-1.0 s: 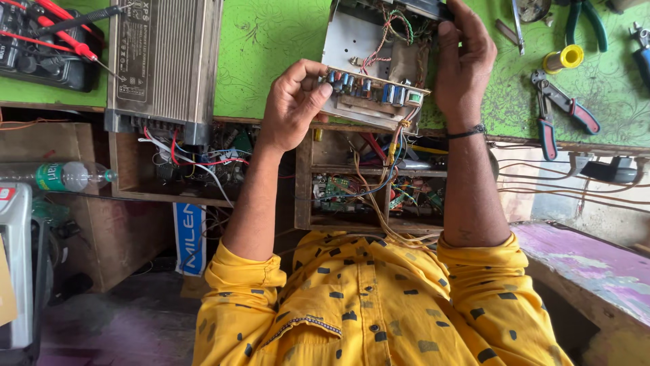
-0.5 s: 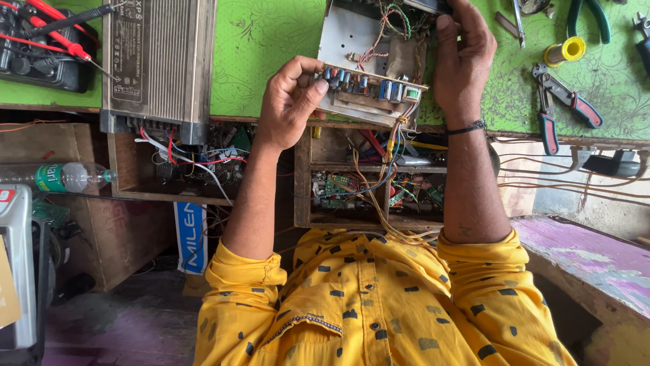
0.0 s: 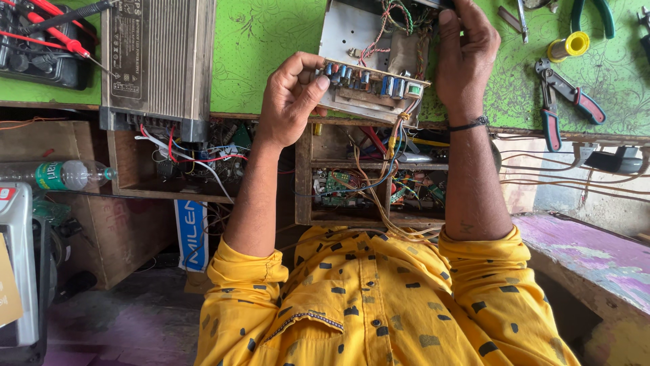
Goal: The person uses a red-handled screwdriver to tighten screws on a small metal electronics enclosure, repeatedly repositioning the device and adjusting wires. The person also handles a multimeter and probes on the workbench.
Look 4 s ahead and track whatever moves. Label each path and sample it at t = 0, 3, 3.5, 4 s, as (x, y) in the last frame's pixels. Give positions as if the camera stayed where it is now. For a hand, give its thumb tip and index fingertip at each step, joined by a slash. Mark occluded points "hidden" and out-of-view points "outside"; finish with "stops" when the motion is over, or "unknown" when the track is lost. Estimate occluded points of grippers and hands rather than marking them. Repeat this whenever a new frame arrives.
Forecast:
small open metal electronics enclosure with wires: (376, 53) (387, 22) (397, 26) (406, 26)
red-handled screwdriver: hidden hidden (498, 115) (446, 126)
left hand: (325, 79)/(329, 73) (365, 56)/(350, 48) (388, 55)/(370, 54) (396, 48)/(374, 47)

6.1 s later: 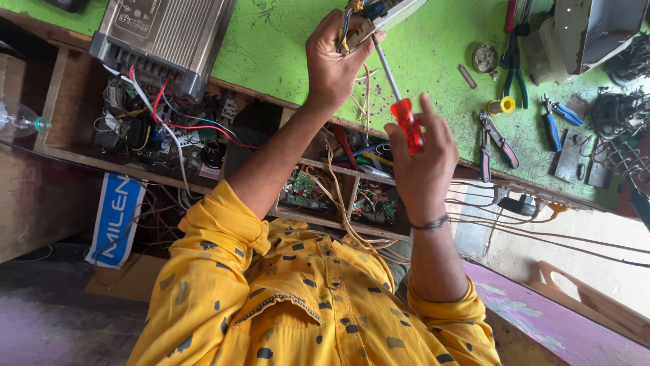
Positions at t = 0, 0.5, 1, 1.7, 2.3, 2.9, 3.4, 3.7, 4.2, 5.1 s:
small open metal electronics enclosure with wires: (386, 12) (385, 9) (381, 16) (380, 15) (388, 3) (389, 14) (378, 9) (403, 4) (376, 16) (400, 26)
red-handled screwdriver: (401, 108) (399, 106) (398, 111) (409, 103) (407, 100) (405, 106) (465, 87) (451, 16) outside (489, 1)
left hand: (379, 34)/(368, 31) (379, 36)/(367, 36) (380, 41)/(368, 37) (376, 38)/(372, 30) (378, 35)/(370, 31) (382, 41)/(373, 36) (367, 31)/(354, 31) (370, 48)/(360, 46) (314, 11)/outside (352, 24)/(341, 17)
right hand: (396, 125)/(418, 96) (399, 123)/(404, 104) (409, 123)/(400, 109) (415, 120)/(435, 97) (414, 126)/(426, 106) (405, 122)/(420, 103) (441, 75)/(448, 81) outside outside outside

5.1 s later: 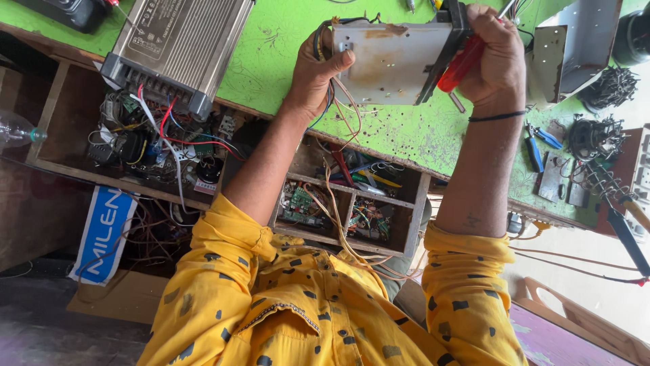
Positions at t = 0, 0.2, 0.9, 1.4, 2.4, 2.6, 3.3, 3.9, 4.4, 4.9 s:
red-handled screwdriver: (477, 43) (475, 44) (484, 52) (486, 46) (486, 48) (486, 49) (489, 49) (494, 54) (497, 57) (486, 70)
left hand: (352, 57)/(341, 51) (351, 59)/(342, 50) (350, 57)/(337, 51) (352, 63)/(346, 47) (354, 62)/(341, 58) (355, 62)/(341, 58) (354, 62)/(345, 52) (353, 63)/(344, 49) (353, 64)/(343, 49) (366, 89)/(354, 88)
right hand: (476, 7)/(477, 21) (476, 4)/(473, 20) (470, 28)/(477, 18) (475, 22)/(477, 19) (475, 25)/(478, 19) (475, 25)/(476, 19) (478, 23)/(480, 21) (481, 26)/(480, 28) (475, 39)/(476, 47) (474, 46)/(473, 48)

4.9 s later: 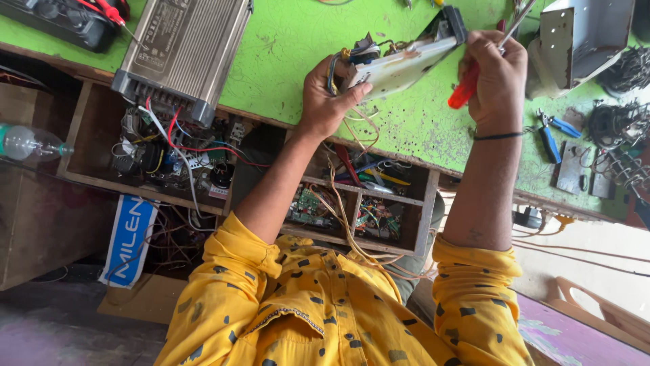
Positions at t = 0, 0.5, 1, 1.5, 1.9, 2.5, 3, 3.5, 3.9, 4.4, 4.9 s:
small open metal electronics enclosure with wires: (404, 63) (399, 56) (398, 56) (405, 64) (397, 60) (401, 62) (395, 58) (394, 63) (390, 63) stops
red-handled screwdriver: (490, 59) (403, 166) (401, 156) (404, 162) (413, 153) (413, 157) (422, 143) (408, 155) (405, 154) (412, 148) (424, 135)
left hand: (364, 87)/(352, 86) (378, 89)/(360, 90) (381, 94)/(366, 88) (383, 102)/(373, 80) (378, 97)/(369, 77) (384, 99)/(373, 77) (375, 96)/(373, 82) (383, 98)/(373, 75) (379, 95)/(369, 79) (378, 93)/(368, 86) (376, 90)/(370, 77)
right hand: (475, 35)/(474, 37) (396, 182)/(410, 162) (410, 160)/(404, 150) (410, 167)/(404, 166) (409, 167)/(423, 148) (420, 169)/(422, 152) (415, 154)/(428, 133) (407, 162)/(403, 161) (405, 160)/(402, 155) (413, 155)/(412, 148) (416, 146)/(430, 126)

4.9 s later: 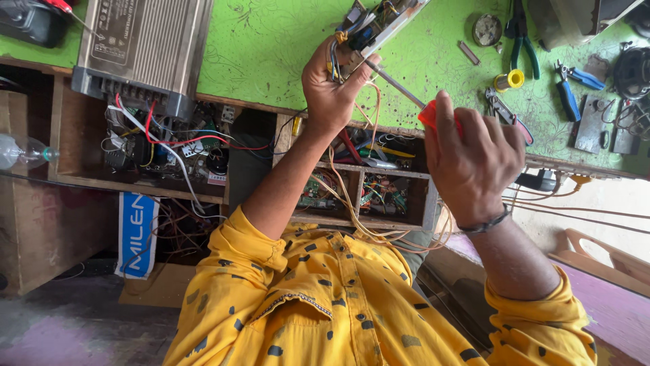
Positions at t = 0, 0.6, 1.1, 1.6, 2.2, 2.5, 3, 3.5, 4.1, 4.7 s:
small open metal electronics enclosure with wires: (382, 24) (375, 21) (374, 23) (376, 19) (375, 23) (373, 21) (371, 22) (384, 17) (405, 14) (412, 14)
red-handled screwdriver: (429, 112) (421, 108) (421, 108) (422, 108) (427, 105) (426, 102) (454, 84) (433, 55) stops
left hand: (372, 62)/(365, 48) (368, 51)/(357, 51) (366, 51)/(354, 46) (366, 53)/(354, 50) (367, 55)/(355, 49) (364, 54)/(352, 49) (355, 57)/(345, 50) (372, 61)/(365, 52) (387, 90)/(388, 62) (392, 84)/(394, 67)
right hand: (420, 124)/(435, 102) (471, 135)/(473, 118) (450, 138)/(465, 122) (459, 140)/(482, 119) (450, 142)/(491, 123) (457, 141)/(496, 116) (455, 124)/(474, 111) (413, 77)/(414, 73) (401, 63)/(396, 66) (409, 66)/(403, 68)

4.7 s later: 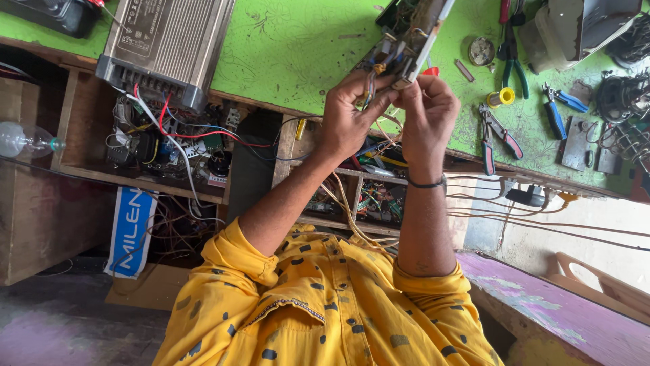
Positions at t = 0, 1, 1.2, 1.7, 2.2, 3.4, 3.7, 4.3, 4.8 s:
small open metal electronics enclosure with wires: (414, 35) (437, 44) (384, 40) (382, 26) (384, 29) (379, 26) (385, 21) (385, 18) (390, 17)
red-handled screwdriver: (431, 71) (434, 77) (435, 78) (489, 101) (416, 122) (413, 104) (413, 105) (406, 108) (410, 109)
left hand: (393, 96)/(396, 81) (405, 94)/(399, 97) (387, 90)/(371, 65) (366, 50)/(356, 44) (372, 58)/(359, 53) (365, 51)/(351, 54) (368, 51)/(356, 58) (367, 48)/(352, 54) (369, 50)/(357, 59)
right hand: (409, 81)/(404, 83) (415, 94)/(409, 94) (419, 82)/(427, 76) (465, 134)/(496, 123) (423, 152)/(446, 139) (436, 133)/(449, 117) (446, 137)/(474, 115) (426, 148)/(462, 125) (427, 147)/(469, 121)

